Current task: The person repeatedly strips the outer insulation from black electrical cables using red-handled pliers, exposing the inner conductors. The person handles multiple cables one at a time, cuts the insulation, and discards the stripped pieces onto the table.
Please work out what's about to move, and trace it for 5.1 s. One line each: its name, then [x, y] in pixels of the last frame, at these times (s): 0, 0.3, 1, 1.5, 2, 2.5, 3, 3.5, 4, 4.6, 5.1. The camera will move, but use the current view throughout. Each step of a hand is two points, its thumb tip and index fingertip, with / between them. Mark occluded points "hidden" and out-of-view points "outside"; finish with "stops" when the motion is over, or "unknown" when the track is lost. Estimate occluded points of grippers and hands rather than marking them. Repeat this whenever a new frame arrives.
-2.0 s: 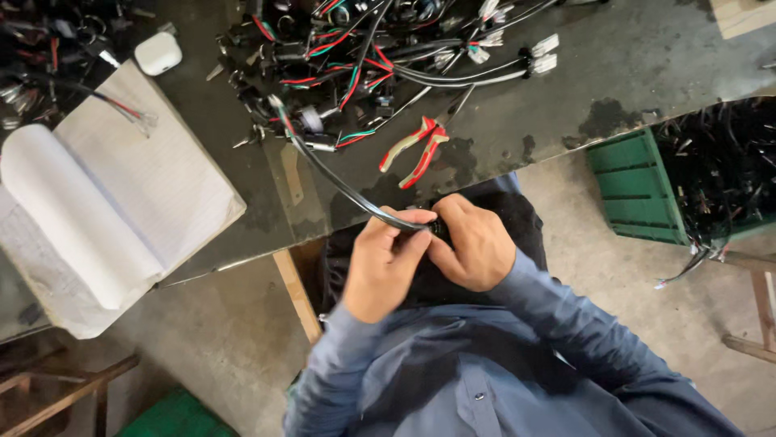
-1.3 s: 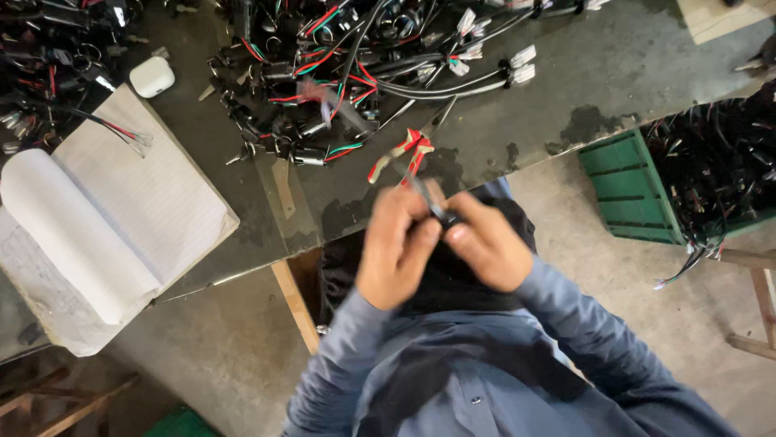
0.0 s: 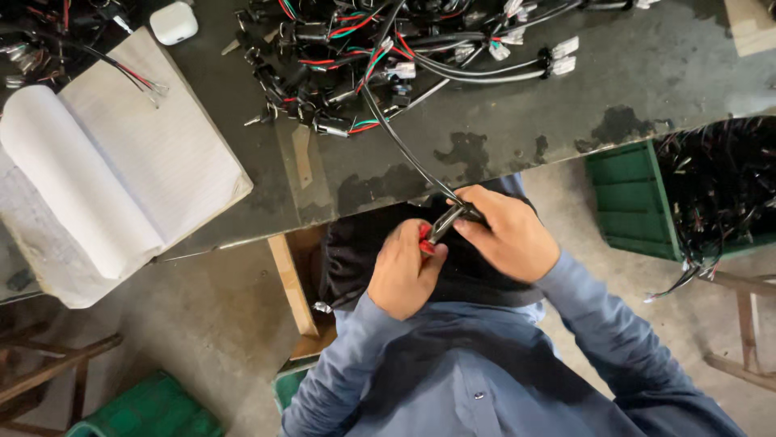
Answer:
red-handled long-nose pliers: [429, 240] [429, 240] [432, 233] [422, 123] [414, 131] stops
black cable with key switch: [388, 27] [388, 27] [388, 27] [388, 27] [425, 127] [484, 207] [359, 148] [337, 190] [358, 141] [352, 174] [369, 189]
left hand: [439, 246]/[426, 234] [442, 247]/[427, 231] [440, 244]/[430, 224] [435, 144]/[397, 87] [443, 212]/[439, 221] [453, 240]/[453, 246] [371, 202]/[400, 181] [412, 226]/[402, 201] [414, 222]/[402, 200] [442, 237]/[447, 213] [455, 240]/[457, 224]
right hand: [453, 223]/[451, 196] [458, 216]/[463, 183] [462, 224]/[469, 204] [610, 140]/[705, 110] [519, 167]/[504, 139] [502, 170]/[490, 163] [435, 239]/[432, 226] [427, 241]/[420, 209] [430, 243]/[422, 230] [440, 246]/[441, 222] [456, 242]/[445, 243]

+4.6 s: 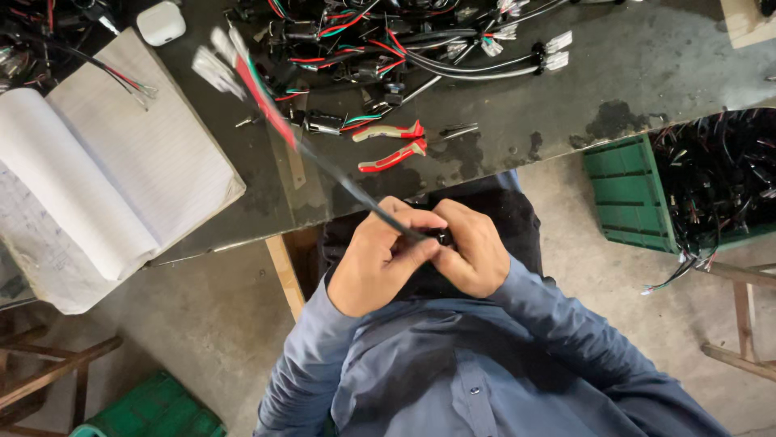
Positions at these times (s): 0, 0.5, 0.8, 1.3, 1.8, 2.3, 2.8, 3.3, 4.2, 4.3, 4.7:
red-handled long-nose pliers: [410, 141] [410, 141] [411, 152] [440, 237] [329, 167] [329, 167] [329, 167] [423, 259] [417, 244] [417, 245] [431, 249]
black cable with key switch: [346, 185] [363, 199] [427, 118] [388, 167] [389, 178] [335, 150] [402, 142] [406, 143] [390, 157] [393, 161] [355, 223]
left hand: [436, 246]/[440, 221] [449, 249]/[451, 232] [414, 179]/[399, 142] [451, 251]/[442, 232] [347, 191]/[362, 157] [341, 187]/[373, 196] [420, 208]/[362, 141] [442, 266]/[431, 255] [428, 257]/[412, 248] [430, 256]/[417, 242] [435, 241]/[431, 223]
right hand: [435, 254]/[436, 230] [450, 250]/[440, 251] [455, 206]/[462, 174] [467, 249]/[455, 213] [447, 269]/[432, 250] [438, 267]/[441, 245] [447, 235]/[461, 174] [464, 244]/[453, 210] [448, 230]/[445, 201] [446, 229]/[447, 202] [469, 289]/[466, 268]

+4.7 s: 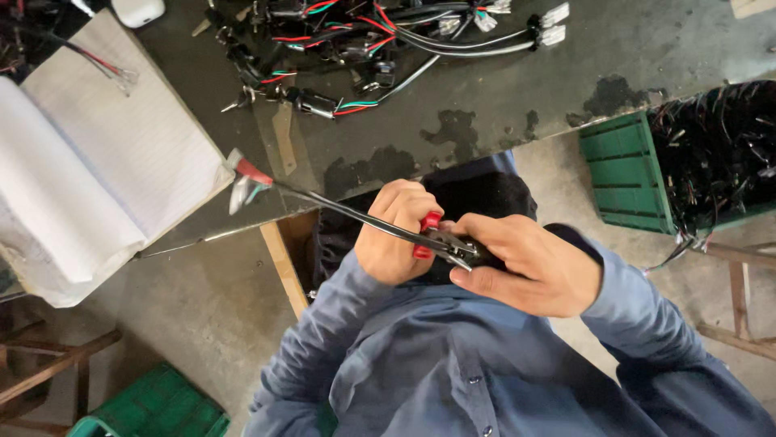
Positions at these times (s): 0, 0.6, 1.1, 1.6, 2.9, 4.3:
red-handled long-nose pliers: [432, 238] [414, 177] [434, 95] stops
black cable with key switch: [449, 45] [449, 45] [465, 15] [485, 186] [362, 189] [339, 175]
left hand: [435, 230]/[432, 211] [424, 188]/[408, 167] outside [442, 245]/[450, 238] [357, 210]/[389, 225] [355, 208]/[383, 196]
right hand: [471, 279]/[468, 257] [703, 87]/[717, 83] [510, 186]/[530, 164] [471, 209]/[452, 223] [431, 243]/[439, 210] [424, 255]/[430, 227]

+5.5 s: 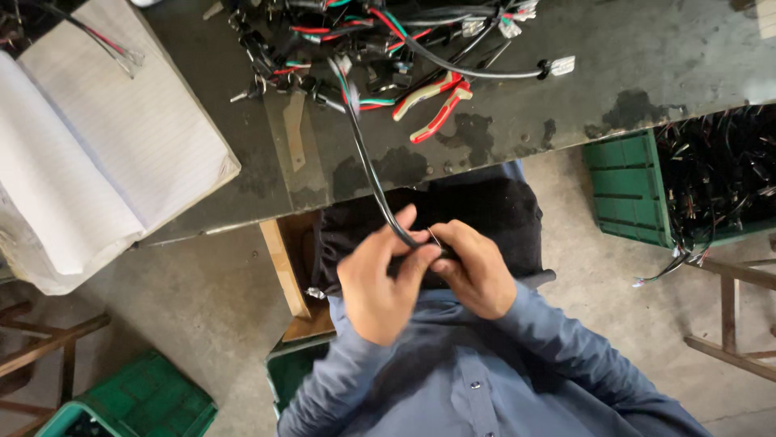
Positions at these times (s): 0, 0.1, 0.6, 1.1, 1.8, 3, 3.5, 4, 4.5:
red-handled long-nose pliers: [450, 93] [450, 93] [450, 93] [450, 93] [463, 237] [424, 241] [433, 234] [421, 250] [435, 118]
black cable with key switch: [370, 172] [381, 164] [365, 186] [511, 145] [458, 146] [398, 145] [400, 159] [390, 170] hidden
left hand: [436, 242]/[415, 212] [441, 244]/[421, 209] [436, 267]/[447, 243] [486, 164]/[456, 105] [468, 249]/[466, 220] [431, 249]/[415, 240] [446, 236]/[441, 207] [433, 255]/[418, 244] [427, 93]/[440, 67]
right hand: [428, 261]/[429, 227] [433, 252]/[435, 220] [446, 263]/[446, 246] [507, 236]/[498, 204] [495, 259]/[483, 213] [454, 227]/[453, 200] [456, 249]/[461, 225] [439, 240]/[449, 219] [512, 219]/[539, 203]

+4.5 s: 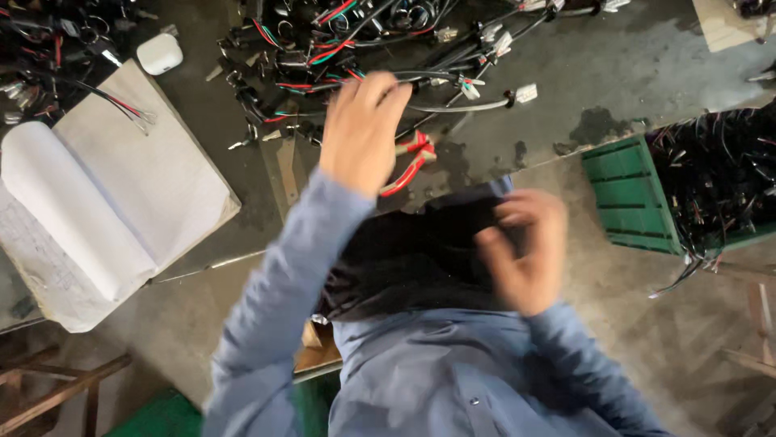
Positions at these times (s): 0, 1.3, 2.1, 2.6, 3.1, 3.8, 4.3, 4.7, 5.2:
red-handled long-nose pliers: [416, 152] [416, 152] [416, 152] [416, 152] [416, 152] [422, 251] [411, 261] [417, 252] [421, 257]
black cable with key switch: [418, 107] [287, 236] [373, 174] [344, 189] [459, 160] [372, 178] [382, 172] [376, 172] [354, 225]
left hand: [398, 129]/[406, 106] [320, 244]/[356, 254] [402, 248]/[388, 222] [415, 270]/[420, 244] [431, 211]/[396, 149] [432, 258]/[425, 242] [418, 269]/[405, 258] [424, 260]/[410, 245] [427, 262]/[419, 238]
right hand: [485, 233]/[505, 216] [415, 267]/[418, 251] [413, 264]/[404, 235] [418, 265]/[424, 246] [455, 250]/[460, 223] [441, 263]/[425, 232] [428, 250]/[423, 224] [433, 240]/[439, 215] [445, 275]/[440, 251]

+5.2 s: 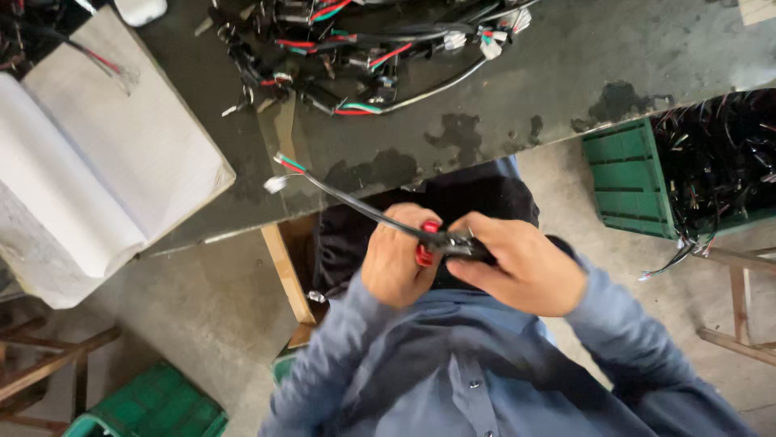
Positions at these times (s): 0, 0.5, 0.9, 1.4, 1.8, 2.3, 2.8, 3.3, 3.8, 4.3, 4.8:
red-handled long-nose pliers: [430, 243] [405, 186] [457, 124] [448, 116] [430, 110] [430, 110] [430, 110] [430, 110] [430, 110] [430, 110] [428, 264]
black cable with key switch: [424, 95] [424, 95] [446, 96] [449, 45] [485, 193] [349, 215] [332, 154] [335, 161] [349, 172] [408, 173] [429, 145]
left hand: [437, 248]/[431, 224] [416, 203]/[400, 172] [402, 117]/[411, 103] [383, 103]/[384, 92] [430, 246]/[437, 240] [363, 249]/[390, 253] [410, 225]/[398, 203] [422, 239]/[406, 207] [423, 245]/[428, 223] [466, 220]/[444, 133] [443, 275]/[433, 260]
right hand: [458, 264]/[453, 239] [549, 158]/[589, 127] [437, 191]/[428, 162] [436, 186]/[425, 161] [467, 222]/[453, 218] [424, 280]/[419, 251] [434, 241]/[432, 223] [429, 252]/[425, 224] [430, 245]/[437, 221] [496, 242]/[481, 214] [469, 242]/[463, 211]

